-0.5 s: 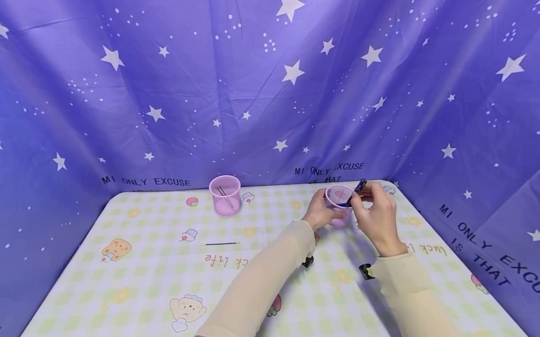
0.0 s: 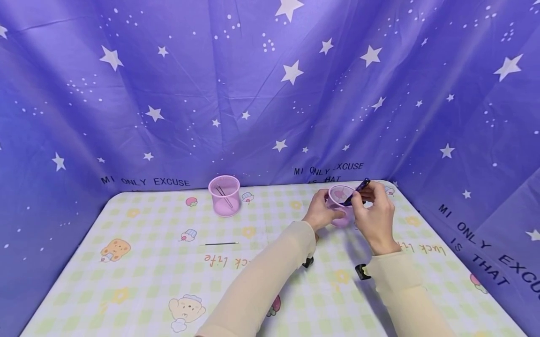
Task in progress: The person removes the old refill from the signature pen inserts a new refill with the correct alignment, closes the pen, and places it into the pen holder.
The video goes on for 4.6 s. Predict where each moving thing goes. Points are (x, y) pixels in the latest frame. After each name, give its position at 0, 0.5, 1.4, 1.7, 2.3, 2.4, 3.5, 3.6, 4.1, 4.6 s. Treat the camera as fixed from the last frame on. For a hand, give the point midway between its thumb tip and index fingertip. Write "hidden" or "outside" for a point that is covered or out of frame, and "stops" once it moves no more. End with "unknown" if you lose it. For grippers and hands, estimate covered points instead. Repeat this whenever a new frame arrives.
dark blue signature pen: (357, 192) (352, 191) (352, 193) (350, 194) (348, 196) (348, 197) (350, 198) (349, 199) (345, 202) (344, 203)
right hand: (367, 190) (364, 191) (367, 189) (366, 191) (363, 195) (364, 194) (363, 194) (361, 195) (355, 199) (355, 199)

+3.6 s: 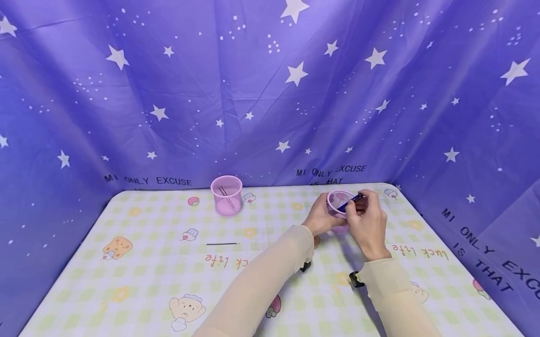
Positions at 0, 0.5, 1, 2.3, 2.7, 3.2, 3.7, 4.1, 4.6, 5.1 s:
dark blue signature pen: (352, 201) (347, 204) (346, 205) (348, 205) (350, 208) (351, 209) (351, 209) (351, 209) (350, 209) (344, 211)
left hand: (351, 211) (349, 209) (349, 210) (348, 210) (349, 210) (348, 210) (348, 210) (345, 210) (333, 207) (319, 208)
right hand: (364, 198) (358, 201) (358, 201) (357, 202) (360, 203) (360, 204) (362, 204) (361, 204) (352, 205) (346, 207)

